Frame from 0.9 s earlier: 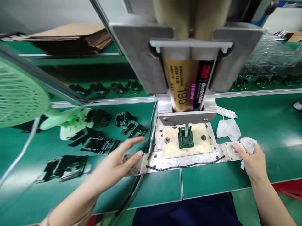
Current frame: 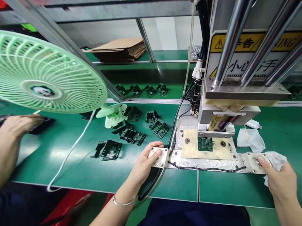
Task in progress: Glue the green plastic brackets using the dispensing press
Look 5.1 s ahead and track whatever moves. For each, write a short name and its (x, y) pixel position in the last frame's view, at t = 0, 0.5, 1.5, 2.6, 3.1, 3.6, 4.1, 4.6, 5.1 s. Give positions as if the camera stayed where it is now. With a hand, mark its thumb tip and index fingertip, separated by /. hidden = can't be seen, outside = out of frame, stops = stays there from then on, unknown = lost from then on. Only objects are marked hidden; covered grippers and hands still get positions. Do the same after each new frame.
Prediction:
green plastic bracket: (205, 144) (205, 144) (205, 144) (205, 144) (205, 144) (206, 139) (203, 191) outside (208, 205)
white wiping cloth: (275, 162) (273, 161) (273, 160) (276, 160) (276, 160) (274, 160) (280, 175) (226, 225) (272, 220)
left hand: (162, 148)/(162, 144) (163, 147)/(161, 143) (163, 148)/(160, 143) (164, 148)/(161, 143) (163, 148)/(161, 143) (209, 148)/(201, 130) (216, 163)/(212, 183) (227, 205)/(218, 225) outside/(206, 182)
right hand: (258, 155)/(265, 157) (256, 155)/(263, 154) (255, 154)/(264, 154) (257, 155)/(266, 154) (257, 155)/(265, 155) (256, 155)/(265, 155) (273, 175)/(263, 169) outside (250, 215)/(255, 214)

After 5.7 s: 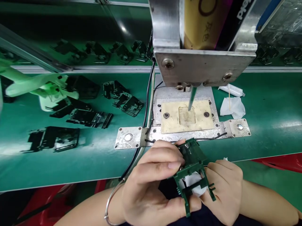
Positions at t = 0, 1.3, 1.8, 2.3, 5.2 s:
green plastic bracket: (68, 51) hidden hidden (174, 134) hidden
white wiping cloth: (196, 183) (245, 123) (246, 119) (249, 126) (246, 116)
right hand: (204, 184)/(207, 199) (241, 120)/(239, 131) (241, 115)/(242, 128) (242, 121)/(244, 134) (229, 118)/(235, 113)

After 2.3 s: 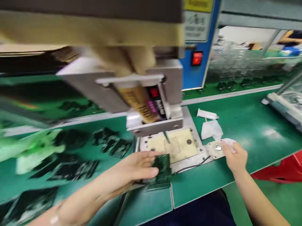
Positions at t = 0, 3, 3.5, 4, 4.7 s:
green plastic bracket: (159, 171) hidden hidden (172, 147) (172, 147)
white wiping cloth: (229, 145) (224, 136) (223, 136) (226, 142) (229, 142)
right hand: (222, 142)/(229, 154) (209, 142)/(215, 135) (209, 142)/(215, 135) (215, 143)/(220, 140) (218, 143)/(222, 140)

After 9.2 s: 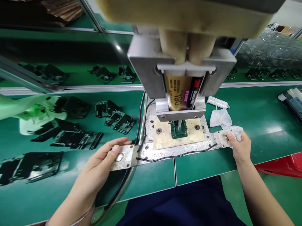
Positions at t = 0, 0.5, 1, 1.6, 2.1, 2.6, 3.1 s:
left hand: (126, 141)/(128, 139) (125, 143)/(126, 140) (126, 144)/(125, 141) (123, 147)/(125, 140) (123, 146)/(126, 141) (124, 146)/(125, 142) (126, 145)/(126, 141)
right hand: (226, 132)/(229, 131) (226, 132)/(229, 131) (227, 132)/(230, 130) (229, 131)/(234, 130) (230, 131)/(235, 130) (230, 131)/(236, 131) (230, 132)/(233, 131)

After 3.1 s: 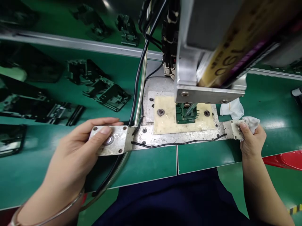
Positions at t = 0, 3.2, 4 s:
green plastic bracket: (92, 22) (132, 108) (186, 110)
white wiping cloth: (251, 124) (244, 125) (245, 125)
left hand: (116, 125)/(116, 120) (145, 103)/(141, 84) (189, 124)/(176, 98)
right hand: (239, 123)/(241, 122) (234, 122)/(234, 123) (235, 122)/(235, 122)

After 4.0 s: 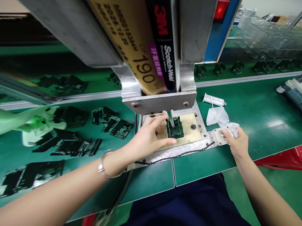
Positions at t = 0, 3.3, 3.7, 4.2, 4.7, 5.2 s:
green plastic bracket: (175, 127) (171, 134) (171, 134) (171, 134) (171, 134) (174, 128)
left hand: (176, 139)/(166, 120) (118, 153)/(126, 146) (118, 156)/(128, 148) (118, 157)/(130, 148) (117, 154)/(113, 145) (175, 140)/(169, 119)

